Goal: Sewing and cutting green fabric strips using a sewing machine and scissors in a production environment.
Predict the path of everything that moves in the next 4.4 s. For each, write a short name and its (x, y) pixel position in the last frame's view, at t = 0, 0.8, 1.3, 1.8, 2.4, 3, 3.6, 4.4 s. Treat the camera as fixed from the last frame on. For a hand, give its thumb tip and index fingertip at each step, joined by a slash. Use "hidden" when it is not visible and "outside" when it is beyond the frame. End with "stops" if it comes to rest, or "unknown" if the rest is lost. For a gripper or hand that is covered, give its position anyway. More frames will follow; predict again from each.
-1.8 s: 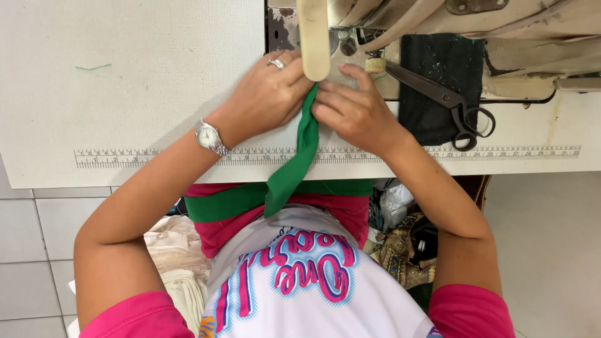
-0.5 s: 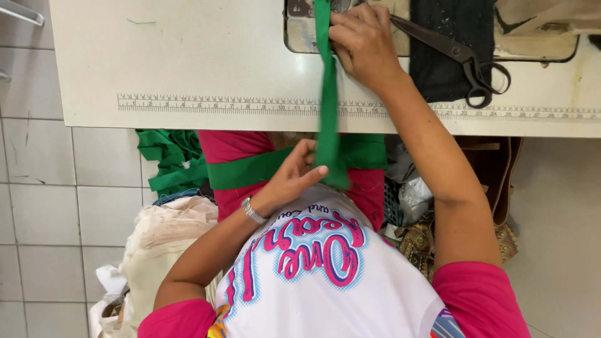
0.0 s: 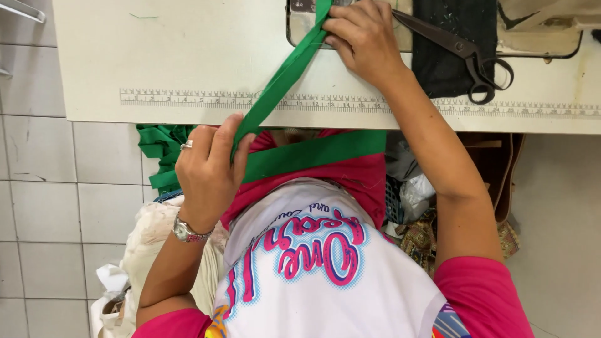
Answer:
long green fabric strip: (269, 97) (310, 104) (317, 96) (324, 74) (323, 89) (322, 75) (322, 89) (324, 65)
left hand: (250, 133)/(238, 116) (311, 149)/(302, 134) (319, 122)/(308, 104) (326, 109)/(327, 105) (311, 111)/(313, 108) (317, 115)/(320, 105) (311, 115)/(315, 105) (319, 117)/(325, 103)
right hand: (326, 34)/(326, 27) (315, 122)/(314, 122) (318, 119)/(321, 124) (322, 118)/(321, 124) (322, 113)/(329, 124) (314, 119)/(321, 127) (315, 120)/(322, 127) (320, 115)/(321, 124)

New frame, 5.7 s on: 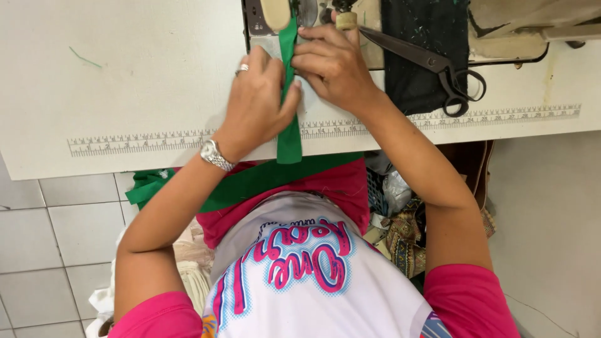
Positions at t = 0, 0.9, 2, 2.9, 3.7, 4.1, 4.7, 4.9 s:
long green fabric strip: (289, 94) (247, 178) (248, 172) (255, 170) (258, 172) (255, 169) (284, 165) (292, 153)
left hand: (297, 82)/(279, 81) (200, 212)/(247, 217) (248, 193)/(236, 202) (264, 207)/(251, 189) (268, 208)/(256, 192) (265, 208)/(251, 193) (277, 195)/(270, 199) (293, 196)/(291, 196)
right hand: (294, 63)/(295, 67) (292, 62)/(292, 63) (293, 76)/(292, 75) (283, 141)/(270, 126) (295, 112)/(266, 109) (283, 155)/(274, 156) (286, 159)/(287, 159) (293, 159)/(295, 160)

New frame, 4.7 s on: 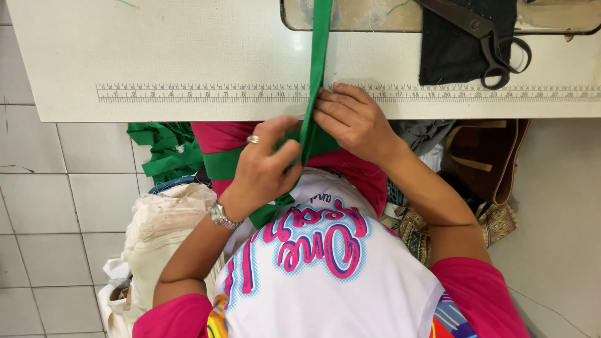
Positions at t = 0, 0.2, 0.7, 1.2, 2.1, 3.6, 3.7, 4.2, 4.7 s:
long green fabric strip: (310, 117) (318, 106) (318, 106) (321, 104) (320, 118) (315, 73) (319, 65) (336, 73) (303, 97)
left hand: (300, 148)/(293, 152) (316, 150)/(315, 150) (310, 141)/(310, 138) (320, 144)/(320, 141) (315, 44)/(323, 48) outside outside (341, 53)/(337, 40) (295, 168)/(276, 157)
right hand: (312, 111)/(312, 113) (319, 113)/(320, 117) (326, 112)/(325, 119) (329, 111)/(327, 119) (328, 109)/(329, 118) (333, 14)/(329, 18) outside/(330, 5) outside outside

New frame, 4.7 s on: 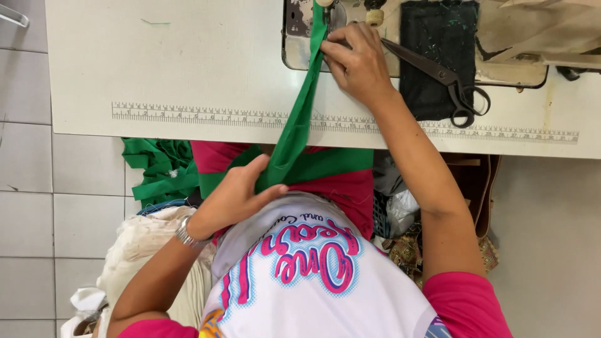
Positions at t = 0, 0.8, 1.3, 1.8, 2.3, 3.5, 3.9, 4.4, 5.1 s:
long green fabric strip: (297, 127) (274, 149) (299, 154) (314, 128) (318, 127) (304, 122) (293, 104) (314, 94) (300, 142)
left hand: (286, 189)/(269, 178) (258, 212)/(258, 211) (289, 168)/(284, 155) (312, 141)/(312, 137) (313, 144)/(318, 133) (317, 95)/(329, 77) (314, 57)/(317, 48) (311, 92)/(307, 81) (297, 189)/(297, 169)
right hand: (326, 49)/(323, 45) (299, 133)/(296, 125) (311, 148)/(305, 148) (315, 143)/(314, 145) (314, 140)/(318, 147) (321, 95)/(324, 103) (329, 57)/(322, 63) (330, 60)/(322, 61) (319, 110)/(306, 119)

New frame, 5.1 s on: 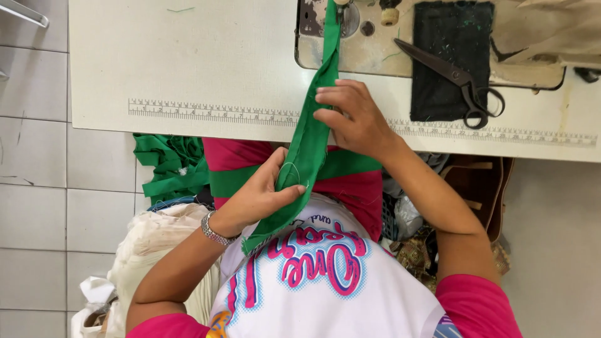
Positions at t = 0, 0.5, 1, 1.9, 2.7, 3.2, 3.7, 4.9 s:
long green fabric strip: (309, 139) (309, 131) (309, 131) (319, 129) (323, 108) (325, 98) (325, 100) (324, 113)
left hand: (305, 185)/(305, 166) (305, 191)/(304, 170) (303, 192)/(301, 170) (301, 161)/(295, 144) (307, 97)/(304, 96) (309, 95)/(305, 96) (308, 98)/(304, 98) (311, 101)/(306, 98)
right hand: (329, 107)/(316, 116) (326, 109)/(325, 96) (317, 124)/(310, 119) (323, 127)/(320, 127) stops

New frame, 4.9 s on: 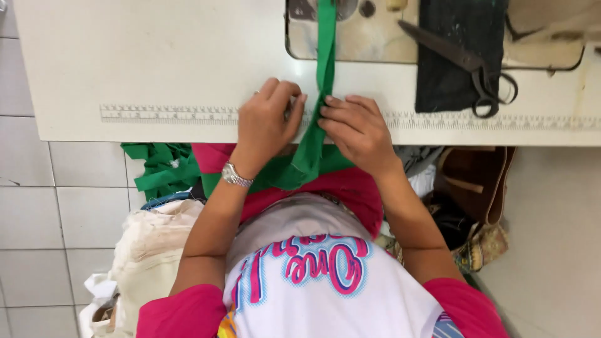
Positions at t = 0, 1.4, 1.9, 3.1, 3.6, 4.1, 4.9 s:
long green fabric strip: (319, 111) (320, 120) (322, 113) (320, 98) (314, 105) (309, 125) (316, 135)
left hand: (304, 97)/(298, 94) (313, 96)/(331, 80) (319, 99)/(332, 83) (332, 84)/(312, 75) (305, 146)/(302, 136) (300, 148)/(292, 144) (299, 145)/(299, 147)
right hand: (320, 124)/(316, 123) (330, 114)/(329, 131) (331, 116)/(331, 131) (328, 63)/(327, 62) (333, 68)/(326, 56) (336, 114)/(339, 100) (443, 60)/(442, 59)

